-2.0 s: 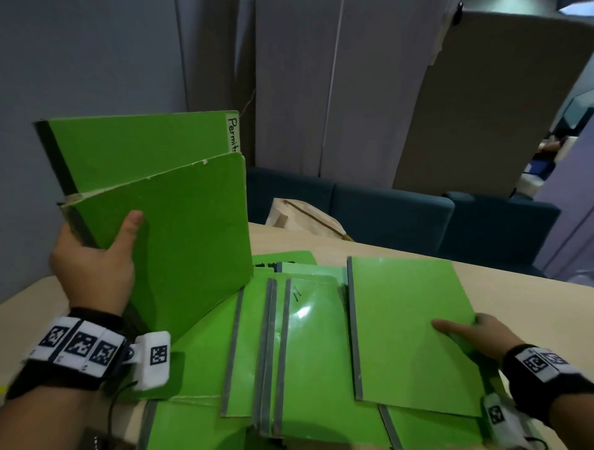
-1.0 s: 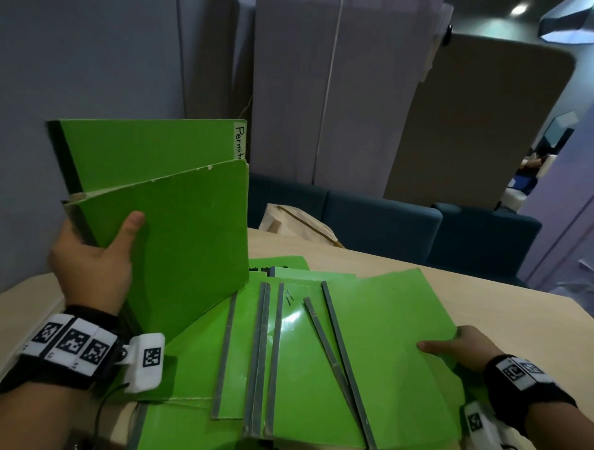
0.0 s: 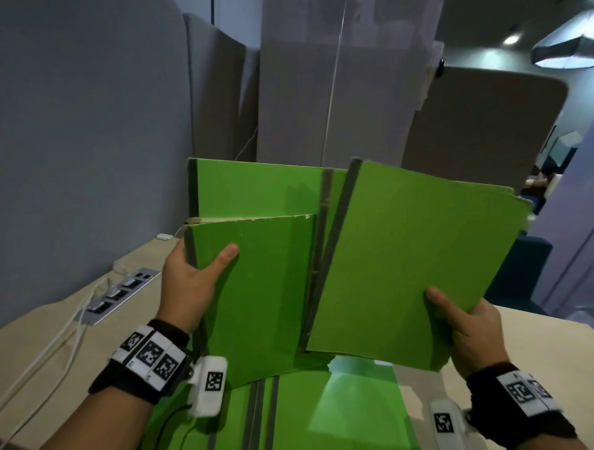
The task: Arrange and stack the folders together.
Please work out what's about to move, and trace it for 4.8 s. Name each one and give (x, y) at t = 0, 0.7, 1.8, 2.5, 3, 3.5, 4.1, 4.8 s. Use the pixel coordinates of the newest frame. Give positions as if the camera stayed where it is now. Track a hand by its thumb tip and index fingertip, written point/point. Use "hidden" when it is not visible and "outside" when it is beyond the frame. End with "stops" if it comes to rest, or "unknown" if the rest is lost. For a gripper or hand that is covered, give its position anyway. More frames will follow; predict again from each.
stack of green folders with Permits label: (255, 269) (291, 273) (246, 273) (175, 256) (179, 260) (179, 261) (255, 249) (298, 208)
green folder labeled HR: (339, 408) (339, 408) (339, 408) (346, 378) (337, 391) (343, 368) (415, 307) (361, 280)
left hand: (233, 250)/(222, 239) (256, 280)/(238, 263) (214, 265)/(195, 253) (162, 255)/(127, 247) (157, 259)/(118, 244) (153, 254)/(120, 244) (229, 232)/(204, 223) (287, 260)/(264, 247)
right hand: (430, 296)/(433, 281) (317, 302)/(333, 279) (309, 348)/(315, 334) (254, 401)/(293, 349) (250, 407)/(278, 356) (317, 381)/(304, 387) (390, 335)/(382, 325) (262, 363)/(264, 348)

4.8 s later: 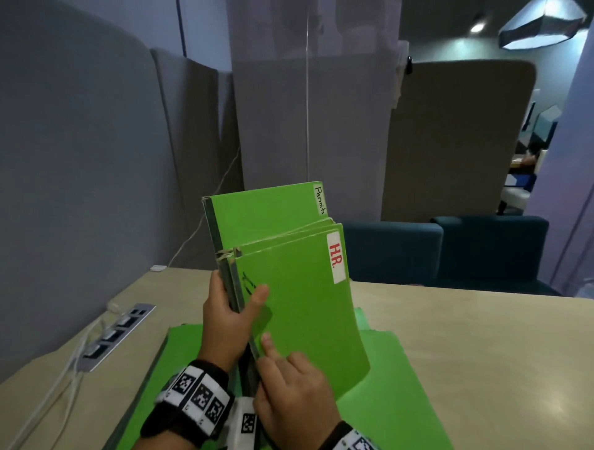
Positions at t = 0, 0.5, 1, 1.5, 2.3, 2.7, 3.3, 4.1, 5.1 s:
stack of green folders with Permits label: (274, 227) (342, 245) (397, 254) (392, 261) (399, 258) (404, 264) (458, 261) outside outside
green folder labeled HR: (302, 315) (342, 335) (397, 332) (392, 336) (395, 343) (400, 346) (453, 352) (583, 374) (576, 380)
green folder labeled I.T: (390, 394) (390, 394) (390, 394) (390, 394) (390, 394) (390, 394) (390, 394) (364, 416) (359, 405)
left hand: (267, 283)/(245, 271) (297, 307)/(279, 270) (363, 304)/(324, 260) (362, 308)/(323, 271) (359, 337)/(333, 318) (362, 348)/(331, 305) (401, 307)/(374, 285) (326, 382)/(299, 335) (307, 358)/(295, 326)
right hand: (259, 391)/(258, 375) (385, 285)/(388, 266) (479, 288)/(446, 273) (491, 269)/(449, 266) (426, 339)/(429, 321) (437, 352)/(447, 315) (500, 341)/(499, 319) outside outside

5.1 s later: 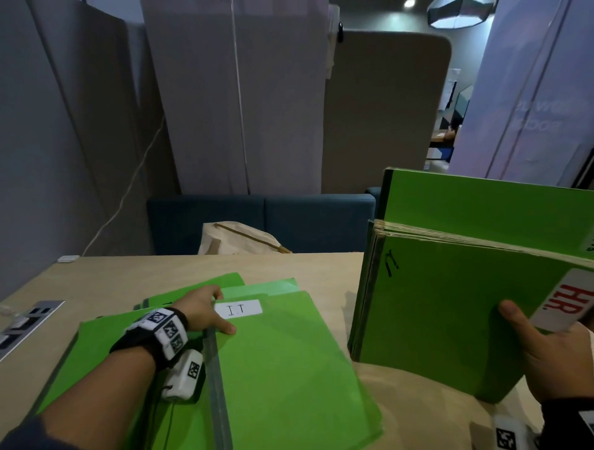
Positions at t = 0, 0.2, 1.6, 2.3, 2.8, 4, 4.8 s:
stack of green folders with Permits label: (483, 234) (485, 240) (459, 236) (460, 238) (435, 230) stops
green folder labeled I.T: (288, 366) (278, 340) (446, 306) (448, 307) (425, 298) (418, 301) (418, 298)
plain green folder with grey spine: (174, 331) (174, 331) (174, 331) (174, 331) (174, 331) (219, 380) (185, 366)
left hand: (235, 331)/(224, 302) (227, 285)/(224, 260) (399, 269)/(374, 236) (397, 269)/(361, 224) (376, 260)/(350, 223) (194, 359)/(151, 357) (153, 326)/(141, 316)
right hand: (502, 300)/(511, 283) (504, 303)/(517, 290) (523, 313)/(507, 272) (510, 281)/(519, 252) (473, 262)/(483, 239) (459, 283)/(473, 260) (458, 283)/(469, 265)

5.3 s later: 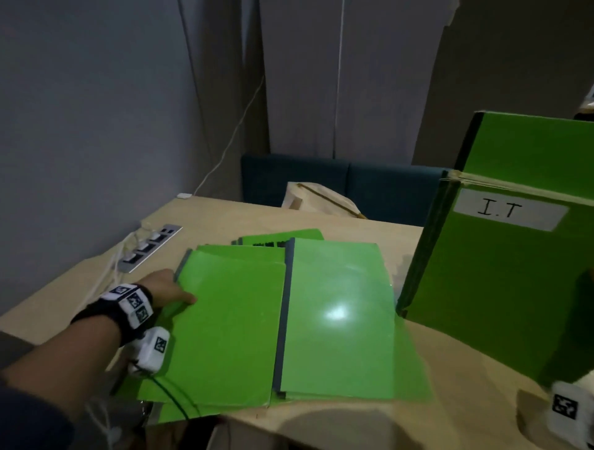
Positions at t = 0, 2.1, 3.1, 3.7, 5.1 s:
stack of green folders with Permits label: hidden (558, 207) outside (561, 236) (558, 240)
plain green folder with grey spine: hidden (346, 161) (525, 232) (552, 268) (549, 270)
bunch of plain green folders: (241, 254) (241, 254) (241, 254) (294, 293) (298, 305)

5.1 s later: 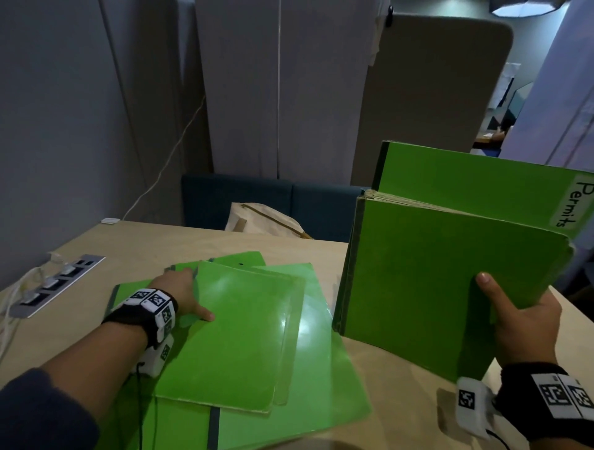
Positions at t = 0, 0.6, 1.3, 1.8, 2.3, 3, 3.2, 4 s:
stack of green folders with Permits label: (455, 255) (456, 256) (461, 257) (472, 251) (458, 257) (462, 253) (460, 263) (457, 266)
plain green folder with grey spine: (436, 288) (437, 288) (439, 284) (450, 288) hidden hidden hidden hidden
bunch of plain green folders: (237, 334) (245, 258) (279, 262) (310, 258) (444, 282) (476, 279) (475, 290) (481, 289)
left hand: (219, 317)/(190, 280) (208, 249)/(198, 214) (239, 250)/(229, 223) (270, 246)/(258, 221) (390, 274)/(357, 242) (423, 231)/(387, 201) (423, 235)/(390, 207) (404, 191)/(387, 184)
right hand: (494, 277)/(503, 260) (505, 280)/(504, 258) (487, 278)/(502, 267) (494, 276)/(504, 260) (485, 281)/(502, 270) (512, 260)/(520, 243) (511, 267)/(517, 248) (530, 224)/(527, 223)

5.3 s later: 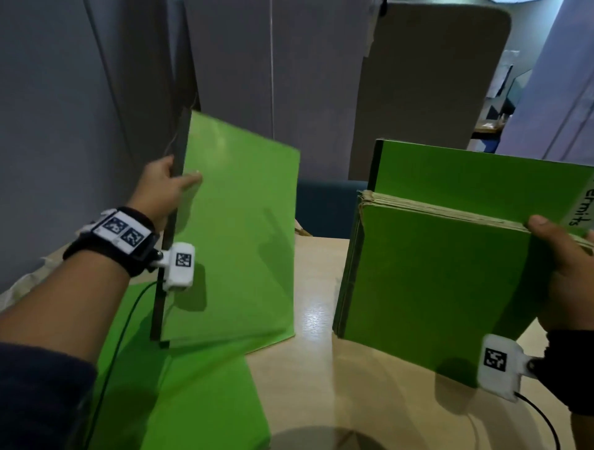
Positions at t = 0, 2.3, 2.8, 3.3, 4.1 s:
glossy pale green folder: (232, 232) (406, 144) (404, 141) stops
green folder with black scribbles: (265, 345) (242, 298) stops
left hand: (201, 174)/(201, 169) (215, 298)/(178, 272) (204, 298)/(171, 271) (207, 289)/(171, 281) (203, 283)/(172, 261)
right hand: (540, 215)/(524, 214) (547, 385)/(513, 365) (535, 217)/(505, 222) (538, 216)/(509, 221) (533, 213)/(508, 219)

